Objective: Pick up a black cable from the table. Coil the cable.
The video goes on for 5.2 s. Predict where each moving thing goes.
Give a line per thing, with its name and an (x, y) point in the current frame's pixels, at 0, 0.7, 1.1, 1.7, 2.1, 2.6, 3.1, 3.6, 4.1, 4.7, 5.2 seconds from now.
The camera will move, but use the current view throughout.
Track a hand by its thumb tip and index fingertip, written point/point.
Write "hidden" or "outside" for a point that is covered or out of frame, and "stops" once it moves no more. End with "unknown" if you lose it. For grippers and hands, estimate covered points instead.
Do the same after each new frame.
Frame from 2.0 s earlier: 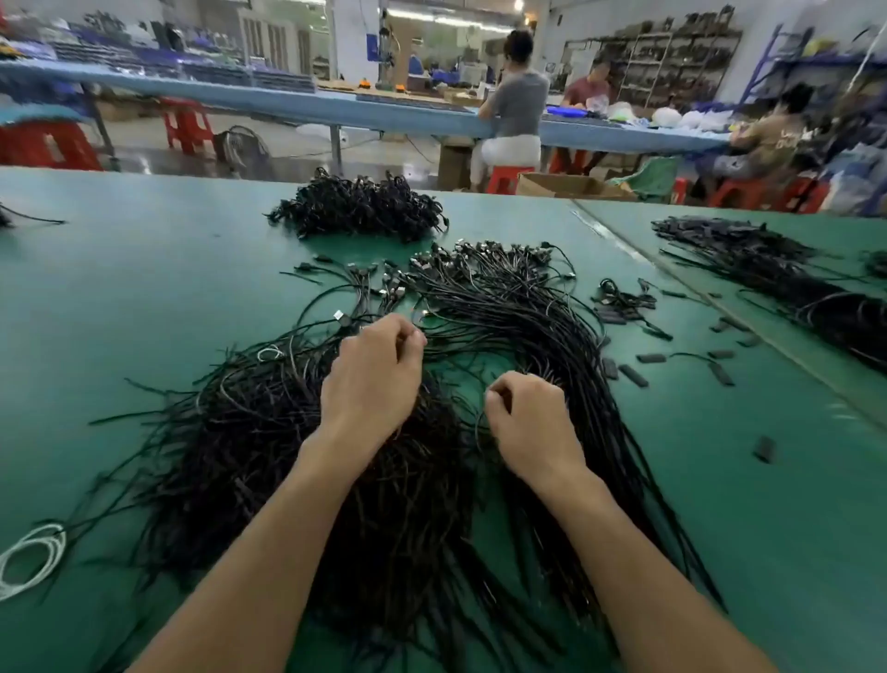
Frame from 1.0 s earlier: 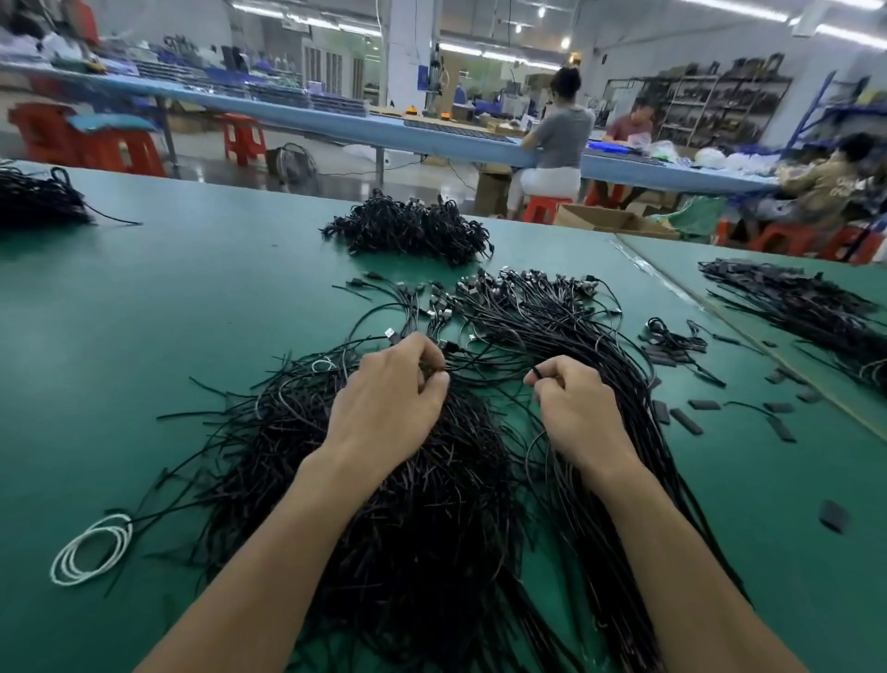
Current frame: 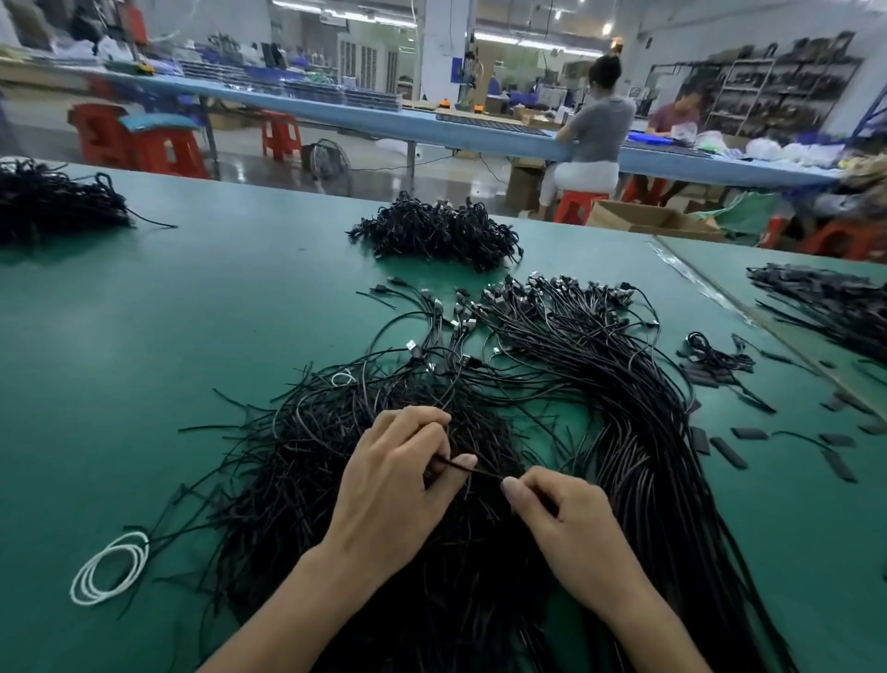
black USB cable: (475, 472) (435, 405) (496, 401) (499, 390) (486, 374) (427, 434) (450, 451) (408, 413) (433, 419) (438, 405) (469, 419)
left hand: (473, 455)/(441, 467) (360, 326)/(339, 369) (463, 376)/(417, 420) (489, 410)/(418, 453) (503, 401)/(449, 479) (422, 340)/(467, 355) (491, 387)/(455, 489) (398, 335)/(446, 331) (462, 367)/(448, 439) (445, 349)/(469, 338) (501, 369)/(470, 446)
right hand: (501, 481)/(516, 523) (562, 455)/(566, 506) (524, 453)/(593, 355) (576, 378)/(544, 396) (552, 343)/(524, 361) (452, 477)/(440, 494) (485, 408)/(496, 410) (445, 452)/(455, 488) (468, 366)/(469, 385) (447, 434)/(452, 457) (491, 395)/(503, 385)

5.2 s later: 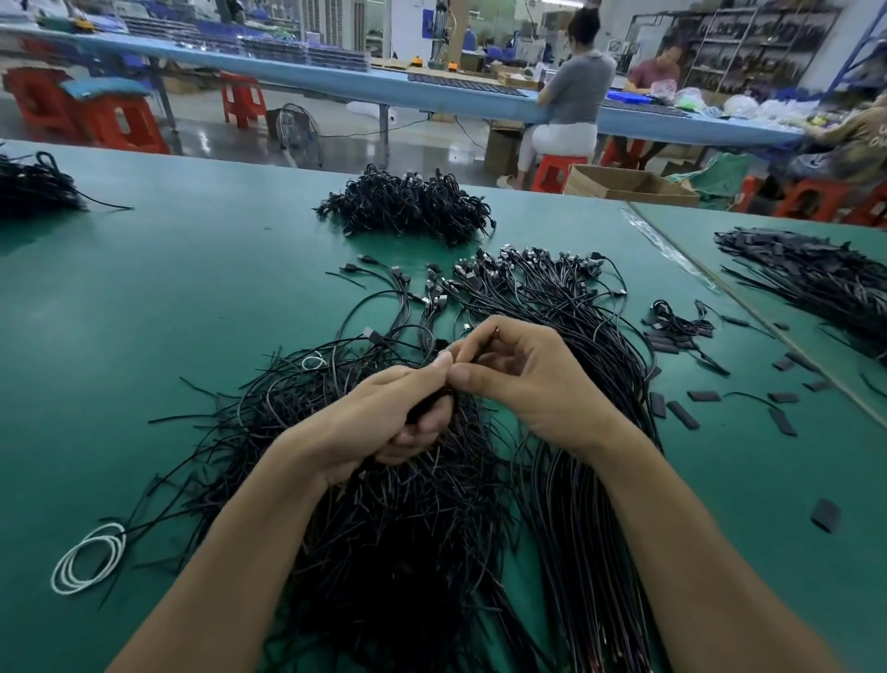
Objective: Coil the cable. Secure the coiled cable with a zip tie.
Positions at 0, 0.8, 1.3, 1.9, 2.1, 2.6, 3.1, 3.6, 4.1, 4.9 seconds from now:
black USB cable: (427, 402) (432, 404) (413, 372) (434, 369) (445, 369) (433, 370) (432, 372) (448, 437) (451, 453) (432, 421)
black zip tie: hidden hidden hidden (484, 418) (470, 331) (448, 322) (428, 381) (448, 426) (453, 405) (461, 371)
left hand: (458, 353)/(428, 428) (432, 342)/(459, 418) (404, 327)/(400, 392) (433, 324)/(438, 395) (442, 326)/(456, 402) (416, 323)/(473, 329) (419, 326)/(449, 401) (469, 363)/(485, 478) (468, 482)/(443, 481) (465, 386)/(490, 374)
right hand: (448, 379)/(460, 368) (438, 363)/(447, 353) (442, 478)/(461, 487) (490, 419)/(498, 434) (501, 351)/(501, 360) (447, 382)/(433, 372) (438, 412)/(429, 409) (448, 416)/(455, 422) (448, 436)/(454, 439) (479, 367)/(477, 371)

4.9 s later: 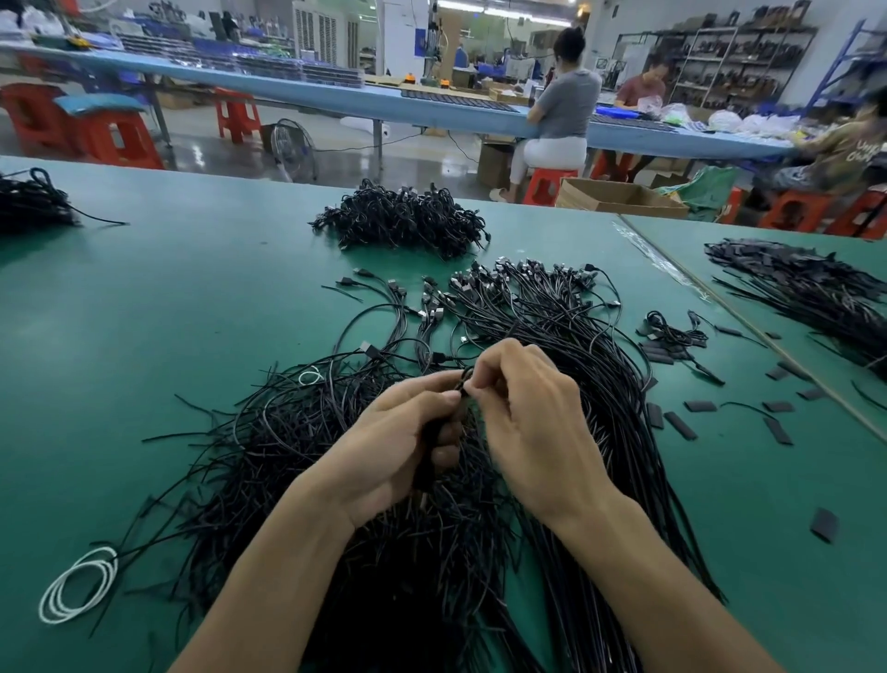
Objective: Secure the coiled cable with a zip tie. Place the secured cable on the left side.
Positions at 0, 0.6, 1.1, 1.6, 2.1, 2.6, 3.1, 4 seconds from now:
black USB cable: (432, 437) (466, 376) (457, 392) (465, 380) (471, 387) (349, 314) (340, 322) (318, 341)
black zip tie: (462, 386) (469, 382) (460, 392) (469, 380) (475, 405) (351, 325) hidden hidden
left hand: (465, 402)/(490, 389) (465, 388)/(456, 346) (450, 350)/(469, 363) (463, 392)/(449, 383) (487, 415)/(471, 373) (366, 327)/(353, 309) (336, 343)/(350, 307) (460, 317)/(443, 364)
right hand: (479, 382)/(477, 386) (479, 381)/(499, 390) (465, 410)/(500, 406) (474, 394)/(516, 398) (475, 416)/(523, 419) (503, 437)/(508, 437) (502, 452)/(532, 458) (557, 415)/(560, 440)

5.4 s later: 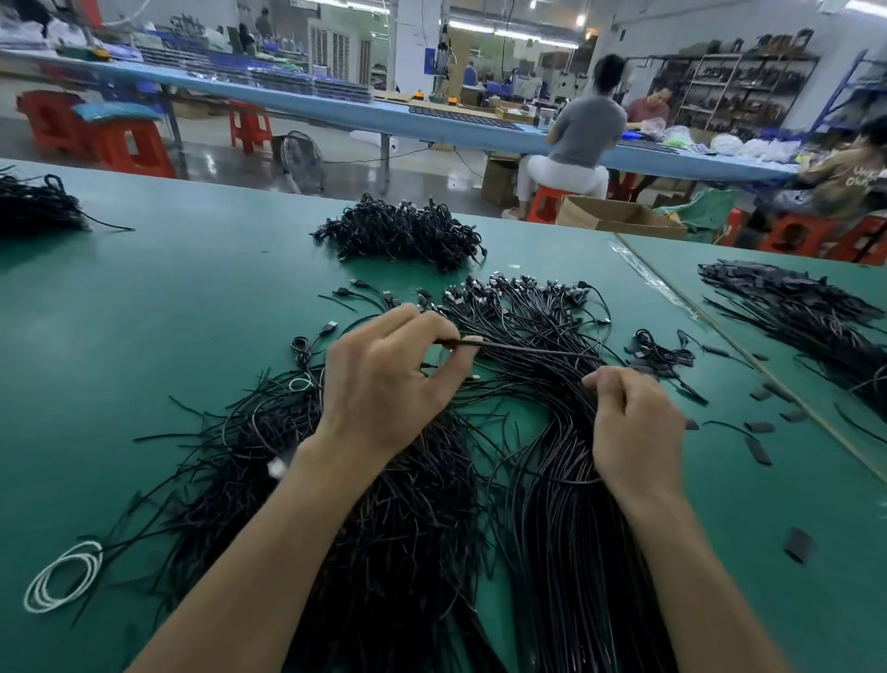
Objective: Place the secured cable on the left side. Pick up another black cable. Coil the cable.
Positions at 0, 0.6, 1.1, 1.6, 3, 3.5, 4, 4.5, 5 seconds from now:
black USB cable: (506, 347) (469, 408) (469, 403) (422, 412) (438, 442) (440, 402) (445, 449) (456, 445) (417, 420)
left hand: (471, 331)/(451, 341) (471, 405)/(423, 434) (478, 420)/(419, 454) (419, 330)/(455, 377) (479, 388)/(442, 463) (453, 363)/(481, 366) (475, 405)/(433, 472) (466, 391)/(446, 448) (422, 371)/(435, 431)
right hand: (608, 368)/(585, 375) (457, 438)/(475, 342) (513, 384)/(503, 384) (438, 442)/(449, 477) (470, 375)/(474, 381) (432, 453)/(423, 459) (469, 429)/(477, 425) (460, 419)/(472, 418) (444, 442)/(464, 404)

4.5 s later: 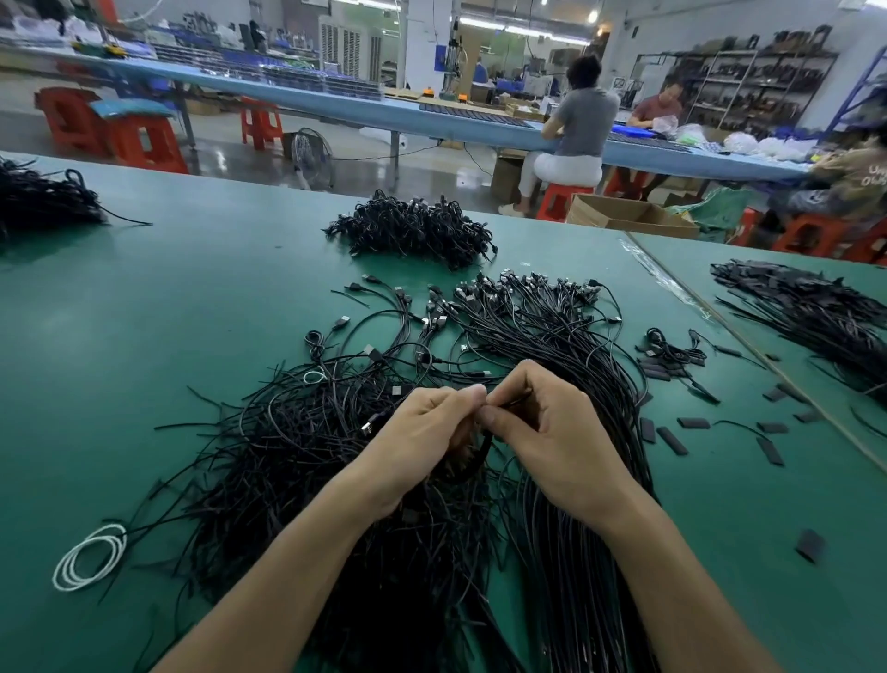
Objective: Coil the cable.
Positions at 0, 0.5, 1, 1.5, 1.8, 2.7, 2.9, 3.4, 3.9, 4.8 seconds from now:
black USB cable: (471, 437) (432, 413) (426, 408) (469, 413) (449, 400) (442, 393) (445, 398) (466, 454) (474, 477) (480, 393)
black zip tie: hidden hidden (463, 482) (487, 385) (457, 360) (446, 355) (450, 359) (483, 425) (467, 457) (485, 391)
left hand: (481, 385)/(461, 440) (437, 364)/(450, 424) (427, 354)/(434, 413) (469, 374)/(486, 411) (440, 345)/(494, 338) (417, 335)/(481, 344) (430, 344)/(447, 429) (497, 412)/(468, 463) (503, 524)/(478, 505) (483, 399)/(466, 387)
right hand: (475, 412)/(488, 411) (458, 435)/(477, 398) (464, 473)/(469, 478) (482, 373)/(483, 369) (465, 390)/(456, 395) (462, 417)/(460, 429) (447, 426)/(444, 433) (461, 428)/(462, 435) (463, 456)/(462, 440) (491, 386)/(506, 383)

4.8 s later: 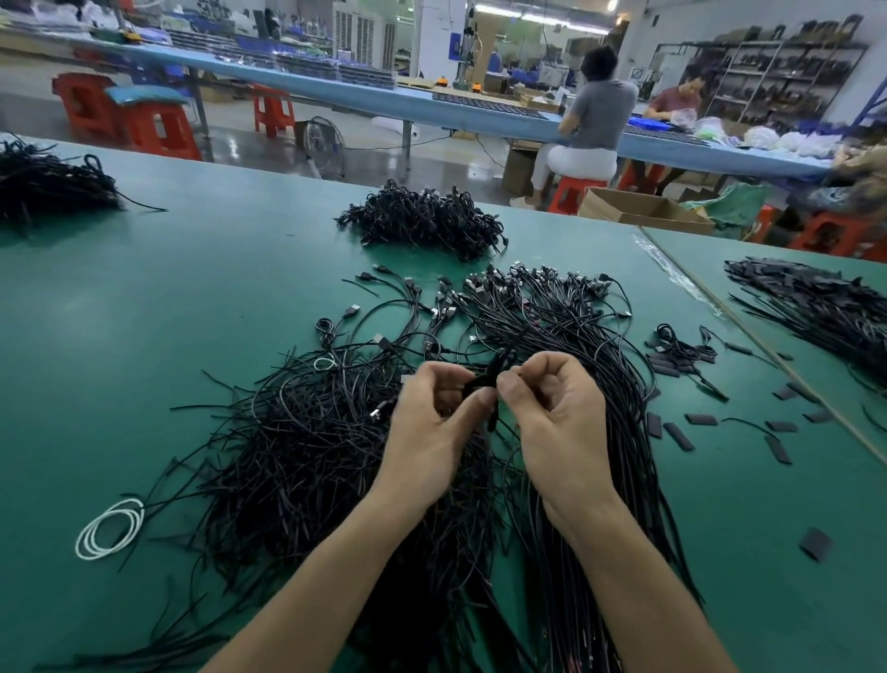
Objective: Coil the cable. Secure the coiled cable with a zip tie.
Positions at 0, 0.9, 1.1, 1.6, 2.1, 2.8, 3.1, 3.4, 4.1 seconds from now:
black USB cable: (488, 382) (474, 417) (475, 421) (533, 442) (494, 396) (355, 302) (337, 311) (345, 334) (345, 334)
black zip tie: (493, 380) (476, 407) (468, 408) (506, 422) (475, 397) (344, 316) hidden hidden hidden
black USB cable: hidden hidden hidden hidden hidden hidden hidden (535, 440) (448, 391)
left hand: (491, 388)/(474, 376) (495, 435)/(461, 406) (481, 420)/(452, 404) (502, 404)/(488, 394) (458, 405)/(452, 392) (356, 319)/(351, 296) (341, 318)/(330, 297) (367, 351)/(350, 326) (489, 390)/(503, 369)
right hand: (499, 375)/(514, 373) (482, 400)/(511, 406) (478, 408)/(510, 415) (493, 422)/(531, 424) (485, 399)/(525, 404) (519, 440)/(527, 429) (522, 446)/(541, 444) (546, 446)/(554, 434) (449, 399)/(438, 402)

